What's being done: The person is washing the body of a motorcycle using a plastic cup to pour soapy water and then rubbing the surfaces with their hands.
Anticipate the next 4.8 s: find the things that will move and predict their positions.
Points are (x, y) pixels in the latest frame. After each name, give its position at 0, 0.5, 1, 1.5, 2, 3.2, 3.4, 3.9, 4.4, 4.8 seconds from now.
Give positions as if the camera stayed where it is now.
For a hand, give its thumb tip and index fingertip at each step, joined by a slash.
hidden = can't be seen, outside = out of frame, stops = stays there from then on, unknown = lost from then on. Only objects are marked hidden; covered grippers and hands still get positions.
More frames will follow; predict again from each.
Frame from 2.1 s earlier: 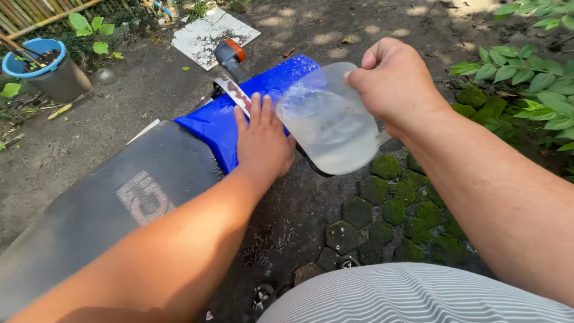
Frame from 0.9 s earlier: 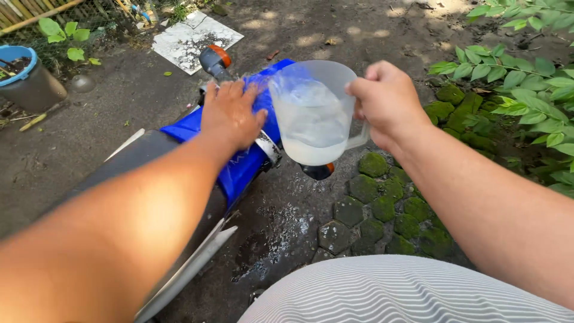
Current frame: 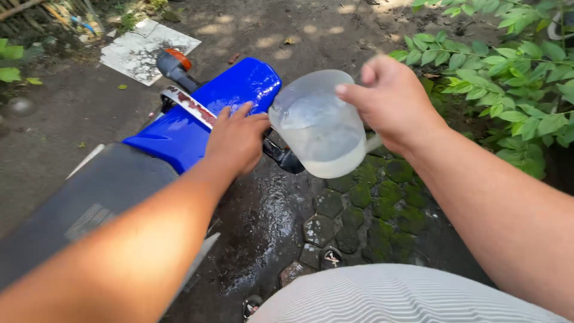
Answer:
translucent plastic measuring cup: (320, 125) (252, 121) (206, 153) (246, 162) (377, 145) (362, 144) (344, 134) (358, 161) (310, 101) (380, 87)
left hand: (256, 137)/(270, 121) (199, 124)/(178, 109) (158, 120)/(149, 132) (179, 142)/(138, 132) (312, 161)/(308, 165) (292, 127)/(299, 136) (295, 130)/(306, 151) (277, 132)/(277, 149) (261, 112)/(243, 81) (279, 93)/(253, 61)
right hand: (340, 88)/(362, 86) (271, 83)/(288, 71) (205, 106)/(231, 100) (284, 123)/(305, 121) (403, 117)/(423, 115) (380, 122)/(395, 117) (371, 111)/(388, 106) (386, 132)/(403, 130) (351, 78)/(367, 76) (412, 65)/(426, 62)

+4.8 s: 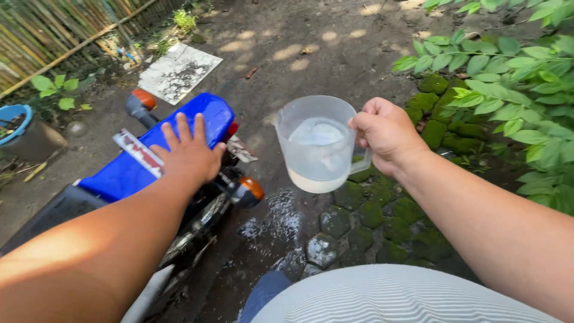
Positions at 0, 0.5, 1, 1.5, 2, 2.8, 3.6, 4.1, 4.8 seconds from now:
translucent plastic measuring cup: (317, 144) (355, 98) (254, 93) (318, 79) (289, 87) (279, 88) (244, 102) (235, 67) (178, 48)
left hand: (223, 144)/(197, 114) (249, 145)/(227, 114) (196, 133)/(193, 132) (271, 137)/(254, 123) (252, 156)/(235, 145) (238, 155)/(210, 142) (235, 152)/(212, 144) (229, 149)/(201, 156) (211, 128)/(239, 146)
right hand: (351, 120)/(366, 118) (377, 72)/(395, 67) (260, 58)/(272, 45) (326, 57)/(334, 49) (283, 77)/(285, 67) (280, 69)/(280, 59) (240, 85)/(239, 75) (221, 52)/(218, 45) (174, 46)/(161, 41)

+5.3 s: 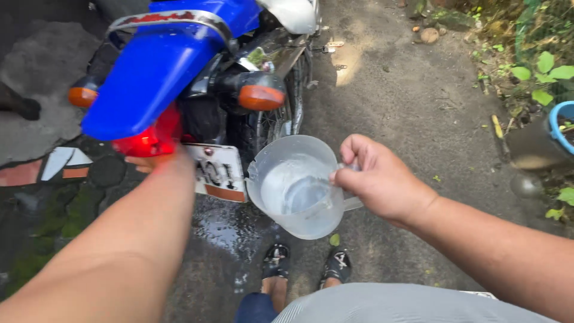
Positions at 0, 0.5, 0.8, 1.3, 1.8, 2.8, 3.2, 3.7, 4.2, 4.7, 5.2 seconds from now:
translucent plastic measuring cup: (297, 187) (287, 156) (299, 146) (227, 147) (273, 165) (253, 148) (287, 160) (316, 157) (275, 154) (353, 174) (446, 136)
left hand: (151, 148)/(142, 167) (172, 145)/(157, 163) (165, 162)/(160, 181) (147, 154)/(129, 175) (172, 142)/(165, 164) (167, 162)/(181, 164) (186, 162)/(206, 175) (199, 184)/(214, 177) (193, 138)/(201, 131) (184, 129)/(176, 145) (284, 115)/(265, 98)
right hand: (330, 175)/(347, 164) (322, 142)/(336, 133) (334, 131)/(349, 123) (238, 133)/(257, 122) (298, 152)/(315, 145) (263, 146)/(281, 135) (306, 150)/(327, 141) (328, 143)/(353, 139) (278, 140)/(306, 134) (382, 153)/(405, 154) (468, 121)/(492, 123)

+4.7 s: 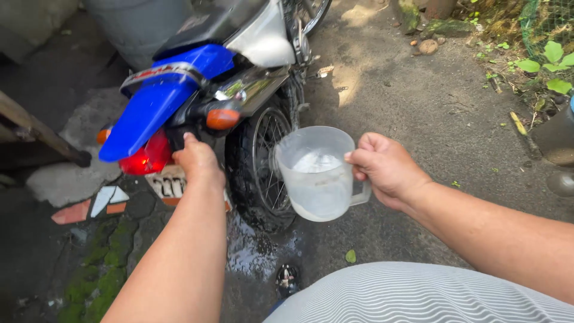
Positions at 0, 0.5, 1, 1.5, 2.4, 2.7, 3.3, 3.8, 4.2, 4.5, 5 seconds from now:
translucent plastic measuring cup: (317, 172) (421, 140) (367, 61) (372, 44) (332, 32) (335, 24) (232, 32) (229, 56) (229, 65) (260, 71) (306, 63)
left hand: (187, 132)/(183, 147) (264, 119)/(249, 105) (266, 93)/(260, 61) (282, 61)/(285, 40) (259, 59)/(233, 56) (246, 91)/(217, 76) (136, 98)/(151, 85) (131, 129)/(137, 114) (163, 144)/(173, 126) (171, 123)/(183, 101) (214, 98)/(232, 87)
right hand: (345, 154)/(366, 154) (445, 125)/(469, 127) (365, 41)/(381, 36) (387, 34)/(403, 29) (337, 17)/(355, 10) (338, 18)/(355, 9) (236, 18)/(254, 13) (228, 49)/(245, 37) (240, 46)/(256, 37) (273, 51)/(289, 42) (307, 47)/(321, 41)

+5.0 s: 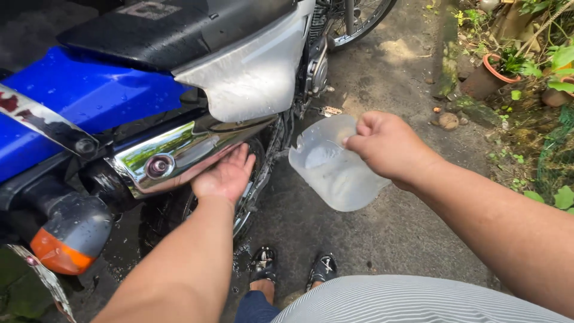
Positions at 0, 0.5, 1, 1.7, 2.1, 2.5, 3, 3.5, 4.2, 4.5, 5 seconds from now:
translucent plastic measuring cup: (337, 164) (292, 148) (410, 171) (394, 177) (431, 178) (433, 151) (365, 111) (377, 148) (380, 90) (394, 95) (389, 68)
left hand: (203, 153)/(230, 138) (220, 174)/(223, 166) (276, 176)/(272, 152) (290, 165)/(304, 136) (305, 176)/(264, 149) (297, 170)/(262, 125) (307, 147)/(294, 113) (303, 137)/(297, 100) (322, 113)/(312, 90) (312, 134)/(307, 95) (310, 104)/(306, 77)
right hand: (343, 142)/(366, 144) (307, 138)/(332, 136) (413, 160)/(428, 158) (420, 167)/(439, 170) (450, 169)/(475, 172) (455, 138)/(480, 140) (369, 105)/(374, 99) (395, 130)/(413, 131) (387, 89)/(396, 87) (403, 82)/(417, 82) (385, 57)/(384, 55)

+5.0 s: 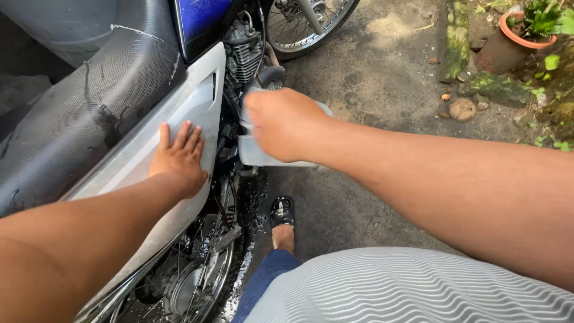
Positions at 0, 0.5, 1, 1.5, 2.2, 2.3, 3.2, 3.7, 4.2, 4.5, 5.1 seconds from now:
translucent plastic measuring cup: (269, 139) (278, 133) (324, 131) (314, 142) (327, 146) (346, 153) (322, 158) (50, 216) (131, 264) (41, 259) (141, 275)
left hand: (208, 170)/(201, 135) (205, 166)/(209, 131) (199, 96)/(202, 72) (194, 158)/(203, 134) (213, 220)/(212, 193) (215, 228)/(214, 198) (107, 270)/(51, 236) (103, 271)/(78, 240) outside/(36, 291) (100, 315)/(92, 258) outside
right hand: (259, 126)/(260, 122) (307, 120)/(322, 118) (348, 122)/(366, 121) (301, 112)/(302, 108) (342, 141)/(354, 138) (358, 149)/(371, 146) (315, 139)/(322, 131) (11, 281)/outside (115, 254)/(116, 237) (18, 300)/(16, 283) (134, 249)/(140, 236)

